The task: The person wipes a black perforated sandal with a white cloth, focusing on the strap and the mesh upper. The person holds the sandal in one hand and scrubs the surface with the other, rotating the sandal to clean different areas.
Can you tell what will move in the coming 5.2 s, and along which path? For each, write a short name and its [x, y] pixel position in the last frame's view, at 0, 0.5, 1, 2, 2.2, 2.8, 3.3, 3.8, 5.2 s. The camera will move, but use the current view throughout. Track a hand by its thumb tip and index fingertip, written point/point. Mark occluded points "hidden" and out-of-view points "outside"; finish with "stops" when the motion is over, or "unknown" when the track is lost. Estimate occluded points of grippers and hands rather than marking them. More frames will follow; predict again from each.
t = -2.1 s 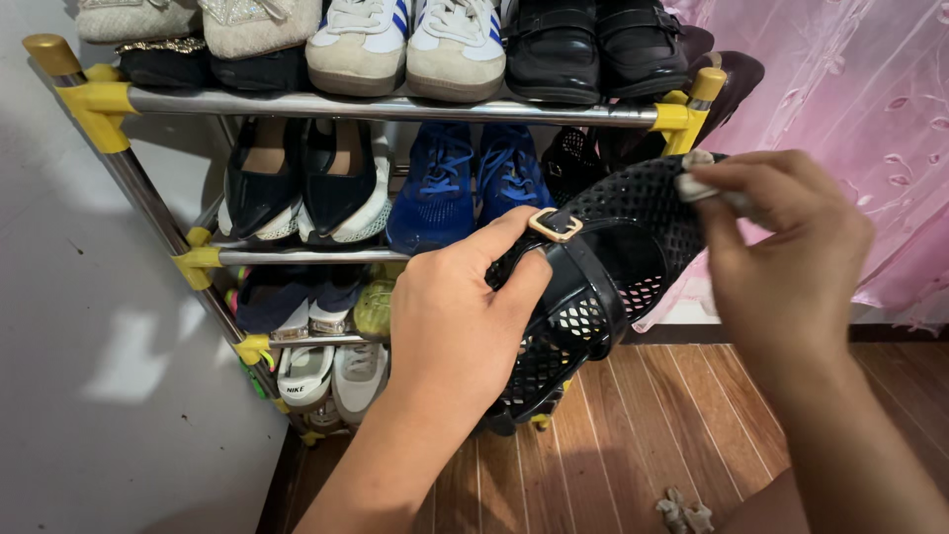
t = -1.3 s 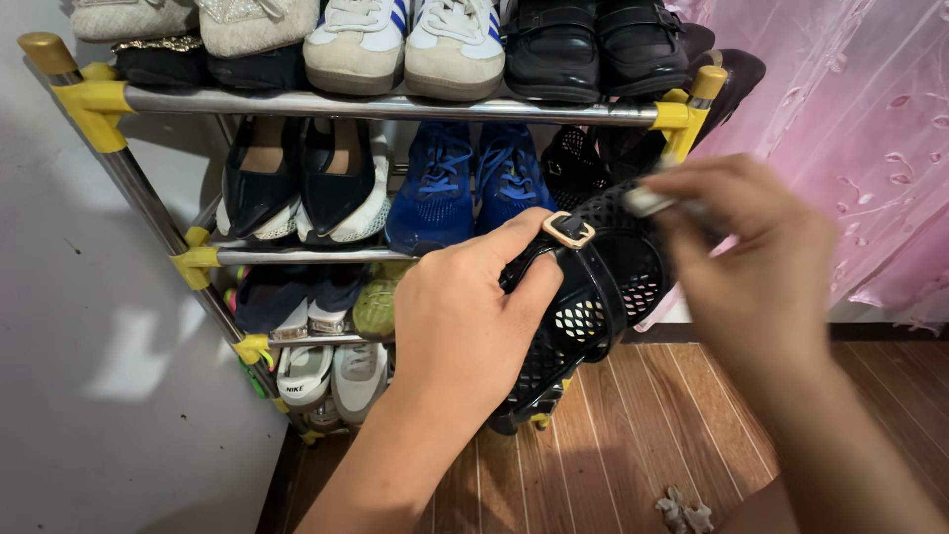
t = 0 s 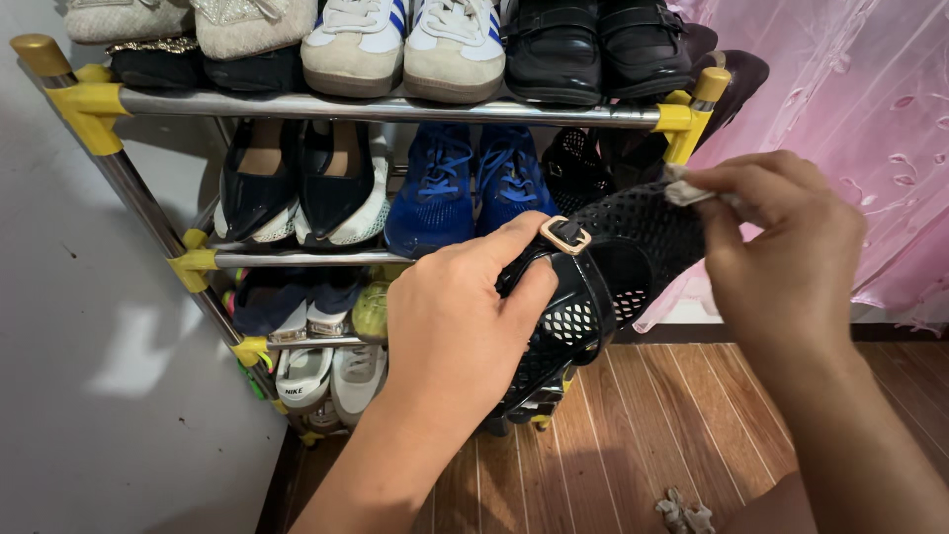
black perforated sandal with gold buckle: [596, 289] [591, 292] [597, 284] [591, 290] [594, 293] [595, 294] [602, 297] [612, 301] [594, 285]
crumpled white cloth: [688, 190] [619, 214] [670, 206] [645, 214] [721, 187] [642, 207] [690, 185] [668, 197] [635, 214]
left hand: [549, 265]/[542, 222] [550, 263]/[547, 218] [549, 254]/[540, 211] [544, 264]/[541, 220] [546, 265]/[539, 217] [550, 267]/[547, 223] [563, 267]/[553, 222] [574, 267]/[564, 223] [547, 251]/[539, 209]
right hand: [706, 191]/[686, 168] [641, 221]/[621, 195] [665, 218]/[654, 194] [662, 228]/[651, 198] [738, 199]/[725, 178] [656, 216]/[640, 186] [699, 200]/[685, 177] [693, 214]/[674, 196] [646, 237]/[633, 209]

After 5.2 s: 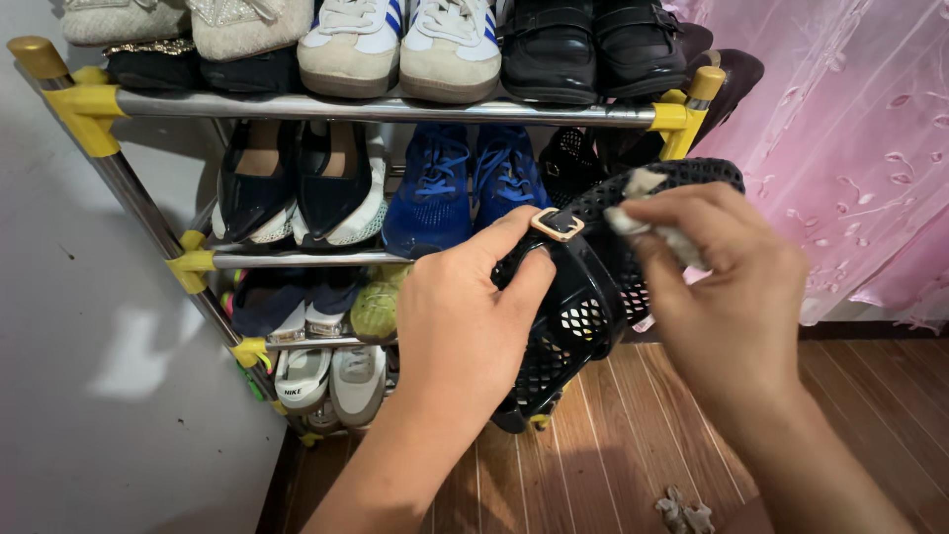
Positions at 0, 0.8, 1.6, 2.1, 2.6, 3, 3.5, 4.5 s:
crumpled white cloth: [635, 212] [641, 211] [634, 220] [733, 185] [664, 198] [696, 187] [685, 183] [662, 197]
left hand: [547, 249]/[539, 207] [549, 254]/[543, 211] [546, 249]/[537, 205] [547, 254]/[541, 210] [553, 257]/[553, 215] [555, 256]/[551, 214] [561, 266]/[553, 219] [549, 267]/[546, 223]
right hand: [645, 235]/[633, 207] [645, 223]/[639, 197] [642, 237]/[631, 215] [742, 196]/[740, 178] [678, 207]/[666, 185] [694, 191]/[690, 178] [709, 200]/[696, 175] [675, 218]/[663, 197]

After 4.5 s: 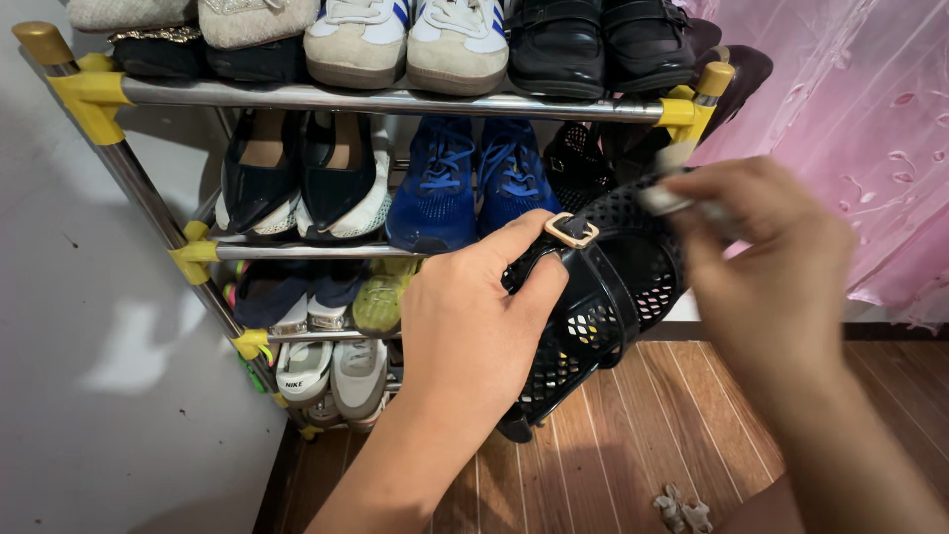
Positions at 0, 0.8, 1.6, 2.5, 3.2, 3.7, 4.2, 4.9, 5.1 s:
crumpled white cloth: [670, 193] [632, 215] [637, 211] [633, 219] [648, 207] [641, 213] [643, 215] [614, 211] [670, 183]
right hand: [683, 214]/[672, 192] [644, 235]/[632, 210] [658, 229]/[638, 205] [648, 241]/[634, 215] [673, 227]/[657, 205] [654, 228]/[639, 207] [656, 241]/[641, 212] [638, 233]/[624, 209] [693, 200]/[678, 177]

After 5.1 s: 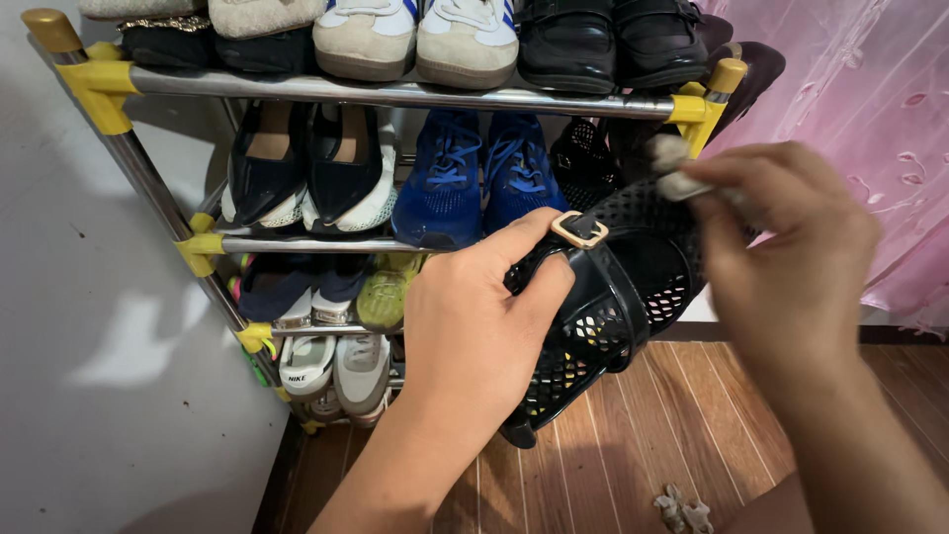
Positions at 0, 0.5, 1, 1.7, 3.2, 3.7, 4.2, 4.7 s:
black perforated sandal with gold buckle: [611, 288] [612, 275] [613, 279] [609, 287] [627, 292] [611, 339] [593, 324] [597, 323]
crumpled white cloth: [679, 177] [796, 133] [733, 165] [705, 188] [786, 157] [681, 189] [762, 150] [714, 185]
left hand: [562, 260]/[557, 210] [543, 252]/[544, 206] [561, 254]/[556, 205] [557, 259]/[552, 214] [555, 298]/[549, 245] [635, 269]/[609, 241] [605, 254]/[596, 225] [606, 253]/[599, 224]
right hand: [702, 194]/[687, 170] [797, 146]/[816, 123] [722, 170]/[728, 150] [705, 198]/[692, 175] [765, 148]/[777, 145] [682, 196]/[677, 177] [748, 140]/[757, 129] [704, 192]/[709, 169]

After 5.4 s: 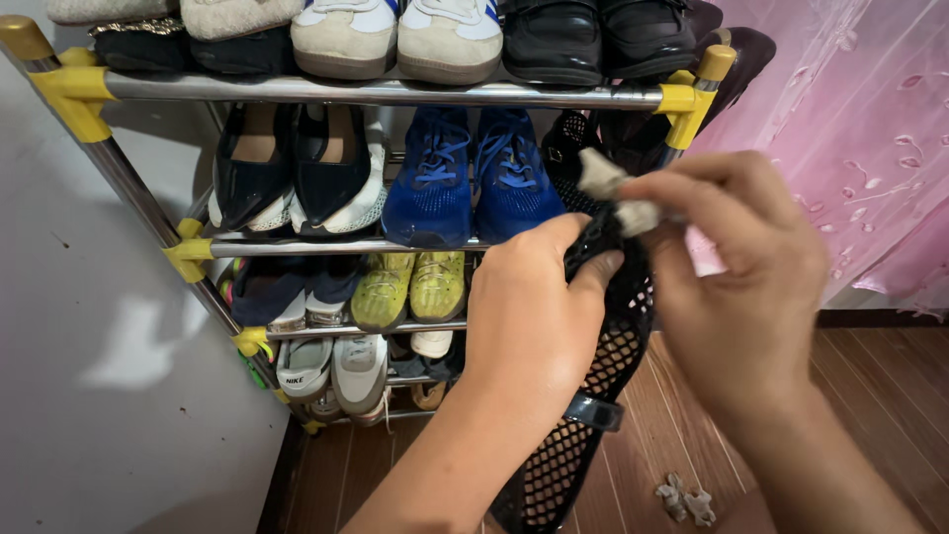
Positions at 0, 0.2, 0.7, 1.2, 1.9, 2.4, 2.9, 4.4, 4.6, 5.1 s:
black perforated sandal with gold buckle: [605, 363] [608, 357] [607, 359] [603, 358] [590, 360] [586, 353] [580, 354] [578, 345] stops
crumpled white cloth: [629, 205] [670, 189] [614, 202] [613, 196] [626, 183] [715, 144] [638, 180] [575, 229] [637, 187] [589, 213]
left hand: [616, 251]/[598, 222] [612, 261]/[601, 244] [615, 244]/[602, 223] [605, 247]/[590, 218] [601, 251]/[604, 251] [592, 246]/[596, 246] [578, 250]/[585, 257] [581, 247]/[569, 236] [585, 255]/[577, 247] [585, 228]/[573, 199]
right hand: [647, 218]/[633, 194] [687, 196]/[675, 161] [642, 223]/[623, 188] [648, 220]/[616, 186] [647, 198]/[624, 165] [710, 143]/[707, 125] [650, 200]/[635, 171] [622, 236]/[584, 213] [671, 185]/[633, 155] [619, 231]/[610, 203]

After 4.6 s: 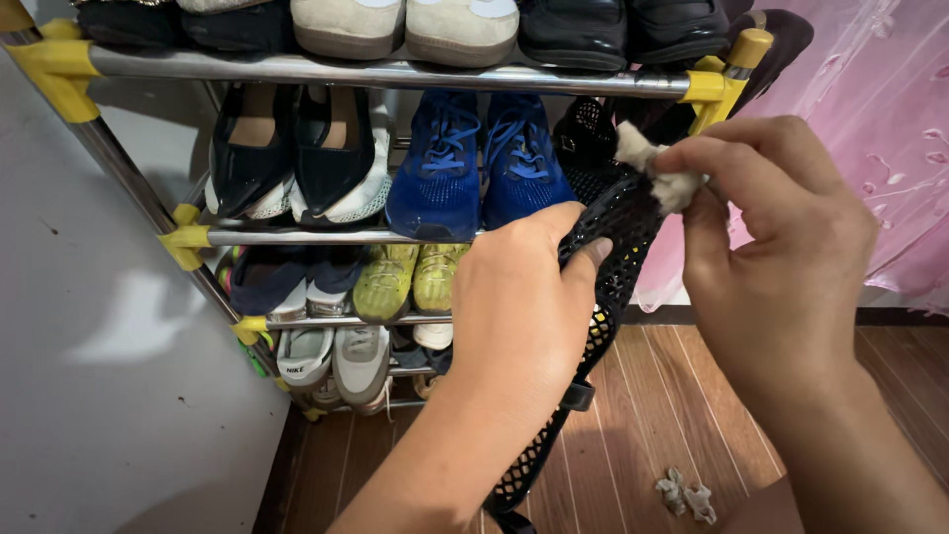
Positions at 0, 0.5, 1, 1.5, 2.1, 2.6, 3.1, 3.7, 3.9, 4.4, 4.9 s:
black perforated sandal with gold buckle: [593, 334] [595, 341] [594, 341] [605, 311] [610, 317] [613, 315] [617, 318] [613, 323] [613, 325] [635, 274] [621, 273]
crumpled white cloth: [664, 177] [610, 204] [668, 192] [686, 169] [656, 186] [641, 181] [658, 182] [650, 203] [660, 213] [808, 151] [802, 167]
left hand: [602, 248]/[592, 239] [605, 220]/[591, 188] [603, 235]/[593, 222] [605, 247]/[589, 222] [597, 247]/[589, 226] [594, 244]/[585, 215] [602, 244]/[593, 218] [608, 245]/[597, 220] [617, 255]/[607, 235] [625, 352]/[551, 242] [579, 286]/[556, 251]
right hand: [701, 175]/[663, 140] [642, 224]/[635, 194] [681, 202]/[664, 162] [680, 177]/[679, 153] [666, 195]/[650, 162] [648, 203]/[640, 166] [662, 203]/[658, 165] [645, 228]/[642, 171] [664, 225]/[648, 184] [766, 153]/[775, 119] [765, 168]/[776, 142]

